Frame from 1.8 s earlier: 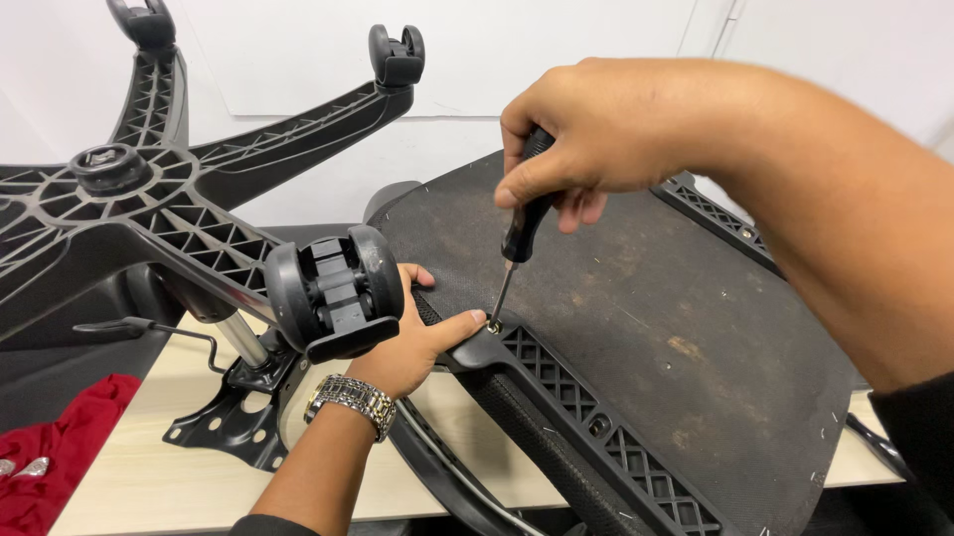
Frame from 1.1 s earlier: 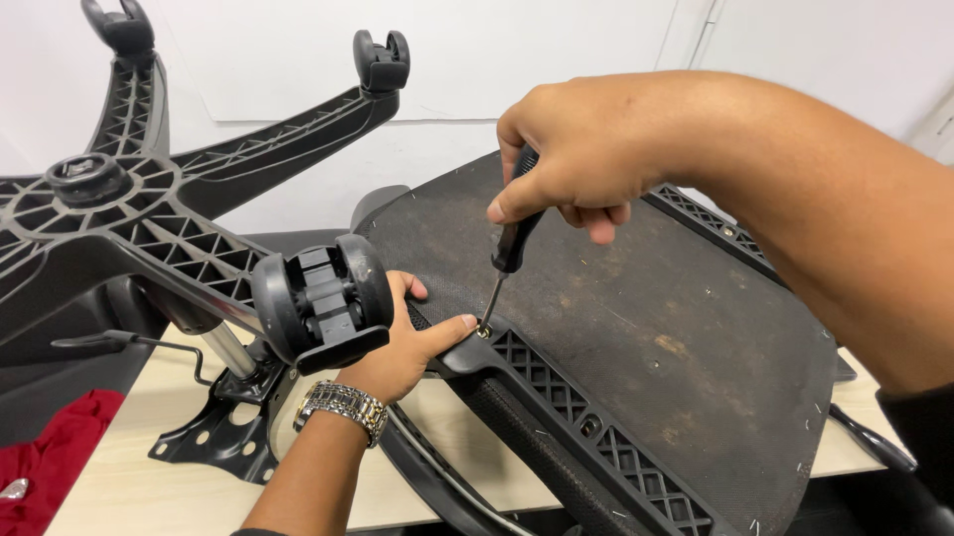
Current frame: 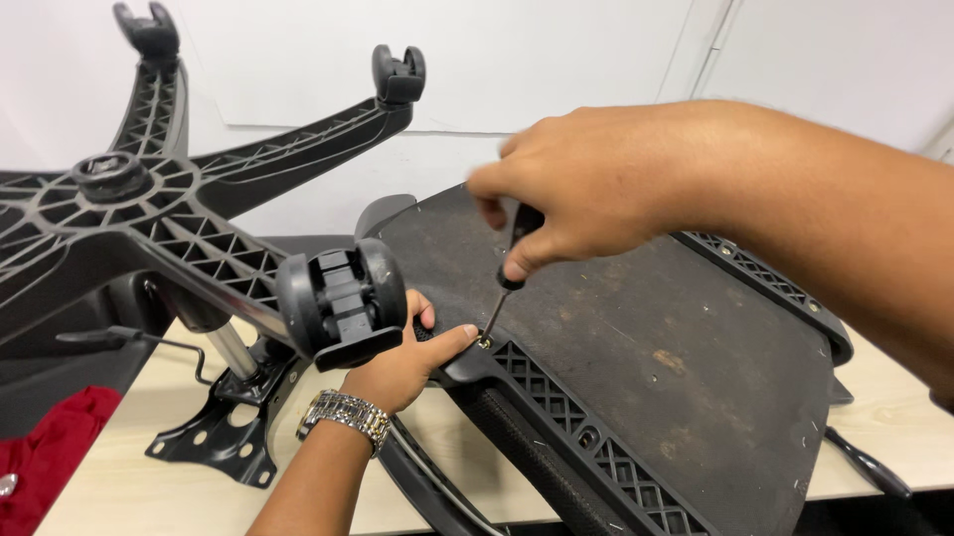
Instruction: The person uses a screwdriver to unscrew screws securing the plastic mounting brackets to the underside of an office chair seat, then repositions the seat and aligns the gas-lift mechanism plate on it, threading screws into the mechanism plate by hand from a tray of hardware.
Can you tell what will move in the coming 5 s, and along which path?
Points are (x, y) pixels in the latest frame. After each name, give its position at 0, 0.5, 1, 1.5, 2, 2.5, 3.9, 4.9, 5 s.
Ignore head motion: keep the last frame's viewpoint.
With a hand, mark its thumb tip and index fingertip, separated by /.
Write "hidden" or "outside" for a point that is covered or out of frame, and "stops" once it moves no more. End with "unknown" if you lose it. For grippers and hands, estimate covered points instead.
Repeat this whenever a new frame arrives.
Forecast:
right hand: (509, 274)/(514, 222) (520, 243)/(557, 236) (527, 278)/(509, 253) (571, 265)/(556, 248) (531, 274)/(508, 217) (546, 256)/(554, 229) (519, 246)/(559, 242) (530, 275)/(522, 246) (503, 276)/(530, 243)

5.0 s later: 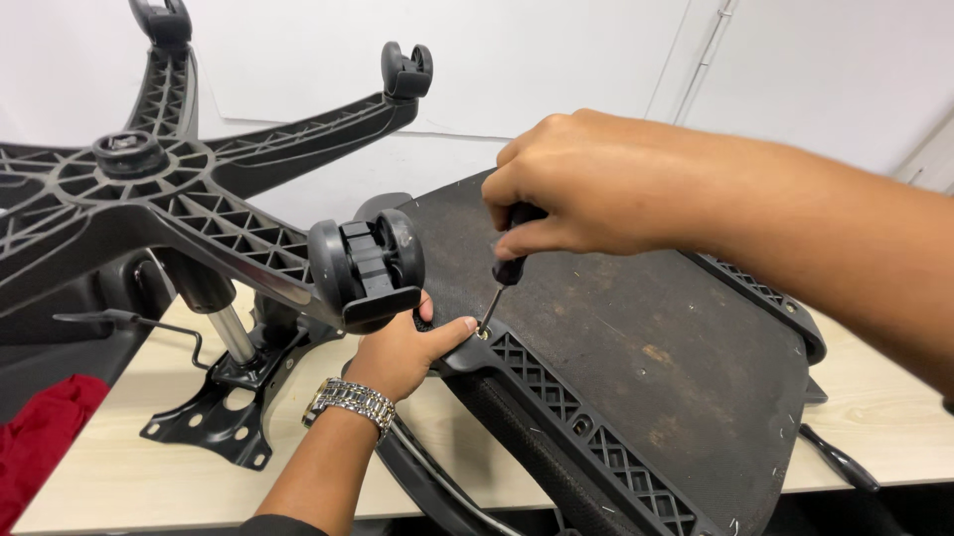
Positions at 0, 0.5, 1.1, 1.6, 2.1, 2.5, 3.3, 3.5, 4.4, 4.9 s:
right hand: (499, 260)/(525, 230) (556, 242)/(542, 219) (521, 235)/(544, 209) (518, 215)/(561, 213) (539, 264)/(528, 236) (509, 271)/(496, 216) (535, 271)/(528, 237) (518, 260)/(545, 237) (507, 238)/(554, 218) (517, 265)/(523, 239)

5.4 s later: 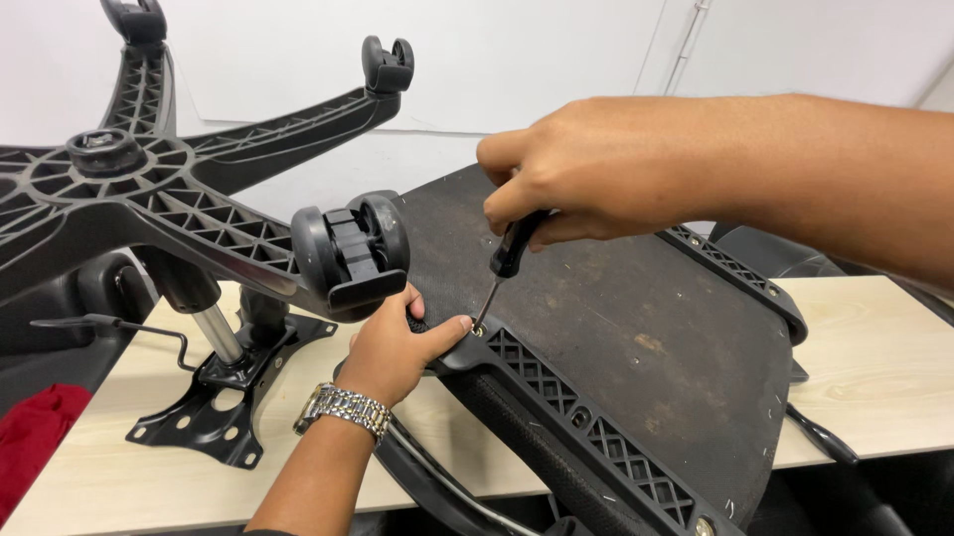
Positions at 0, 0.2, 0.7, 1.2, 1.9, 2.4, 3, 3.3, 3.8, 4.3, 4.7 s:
right hand: (534, 266)/(518, 237) (534, 266)/(521, 247) (546, 259)/(529, 226) (484, 232)/(536, 216) (502, 230)/(532, 216) (510, 266)/(513, 225) (521, 268)/(518, 245) (511, 247)/(545, 226) (497, 236)/(528, 222) (532, 256)/(522, 236) (521, 263)/(497, 251)

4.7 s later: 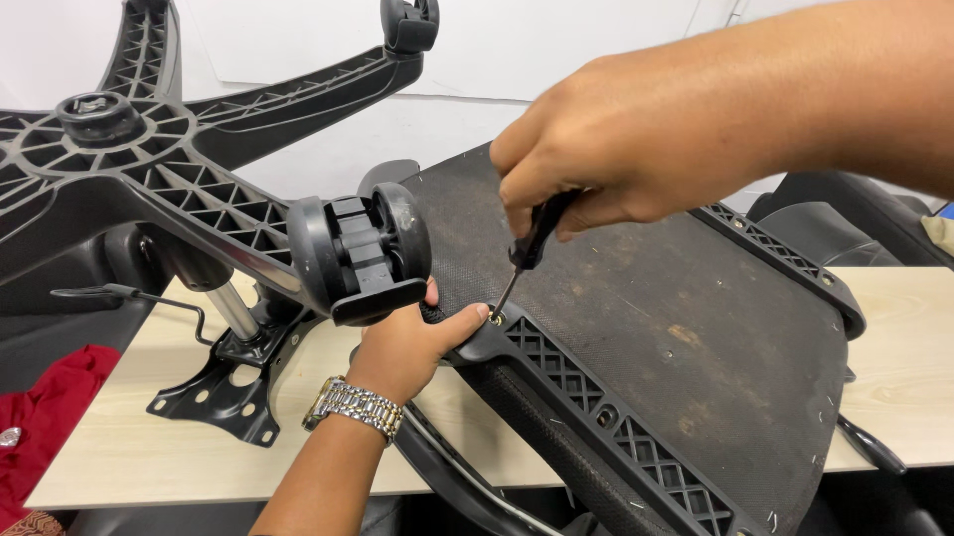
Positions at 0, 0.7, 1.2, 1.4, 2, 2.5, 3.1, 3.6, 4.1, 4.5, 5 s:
black-handled screwdriver: (529, 247) (524, 246) (523, 245) (520, 253) (529, 253) (607, 292) (677, 363) (720, 457) (817, 407) (843, 444) (821, 471)
black office chair seat with armrests: (626, 322) (624, 322) (625, 321) (622, 322) (620, 311) (605, 299) (645, 334) (678, 336) (667, 331) (646, 327) (658, 328)
left hand: (484, 315)/(429, 312) (489, 313)/(432, 291) (483, 316)/(434, 306) (485, 317)/(438, 294) (477, 306)/(432, 278) (446, 381)/(383, 365) (622, 486)/(585, 475) (670, 476)/(582, 453) (660, 458)/(573, 437) (648, 448)/(554, 436) (642, 441)/(542, 442)
right hand: (551, 254)/(525, 238) (513, 215)/(558, 200) (564, 242)/(554, 212) (541, 261)/(546, 227) (525, 253)/(558, 213) (623, 300)/(637, 303) (717, 408)/(686, 373) (759, 525)/(725, 459) (920, 424)/(842, 381) outside/(877, 419) (828, 452)/(863, 411)

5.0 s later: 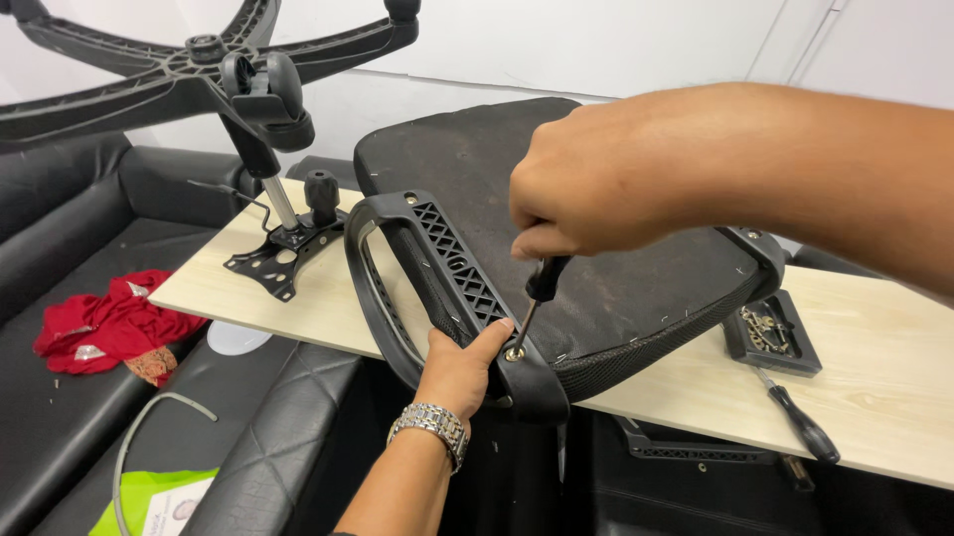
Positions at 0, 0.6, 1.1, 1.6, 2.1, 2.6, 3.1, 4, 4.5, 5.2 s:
black-handled screwdriver: (544, 278) (519, 286) (564, 256) (866, 345) (732, 355) stops
black-handled screwdriver: (783, 400) (783, 400) (783, 400) (783, 400) (783, 400) (792, 405) (807, 427) (593, 213) (521, 214) (496, 205)
left hand: (510, 317)/(458, 330) (495, 305)/(451, 326) (489, 299)/(451, 323) (485, 314)/(457, 320) (484, 312)/(448, 330) (487, 312)/(453, 328) (488, 317)/(446, 335) (524, 363)/(487, 306) (509, 341)/(498, 323) (516, 334)/(474, 288)
right hand: (534, 253)/(584, 242) (514, 262)/(543, 242) (589, 217)/(565, 208) (914, 402)/(866, 385) (722, 394)/(740, 386) (788, 442)/(799, 413) (822, 463)/(826, 436) (632, 165)/(631, 131) (547, 175)/(536, 143) (497, 168)/(491, 131)

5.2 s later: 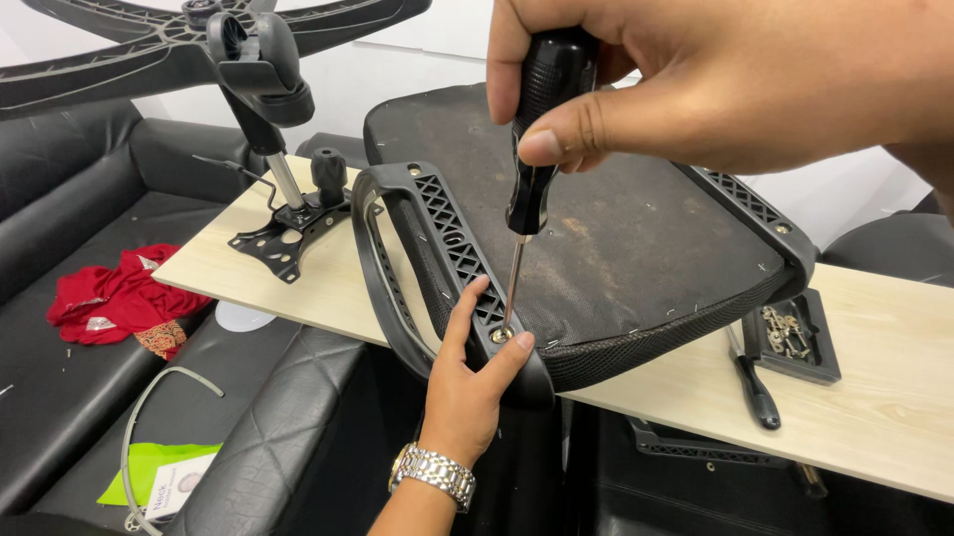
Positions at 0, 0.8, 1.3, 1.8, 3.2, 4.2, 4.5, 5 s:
black-handled screwdriver: (528, 201) (524, 206) (526, 205) (518, 209) (512, 201) (499, 206) (507, 193) (505, 198)
left hand: (529, 337)/(486, 284) (526, 338)/(509, 327) (519, 331)/(517, 326) (516, 328)/(511, 326) (521, 327)/(510, 320) (486, 307)/(510, 322) (446, 290)/(501, 309) (448, 290)/(505, 317)
right hand: (525, 156)/(520, 113) (515, 147)/(543, 99) (537, 178)/(521, 122) (514, 179)/(505, 125) (502, 176)/(483, 116) (451, 148)/(517, 96) (457, 135)/(443, 109) (452, 168)/(442, 127)

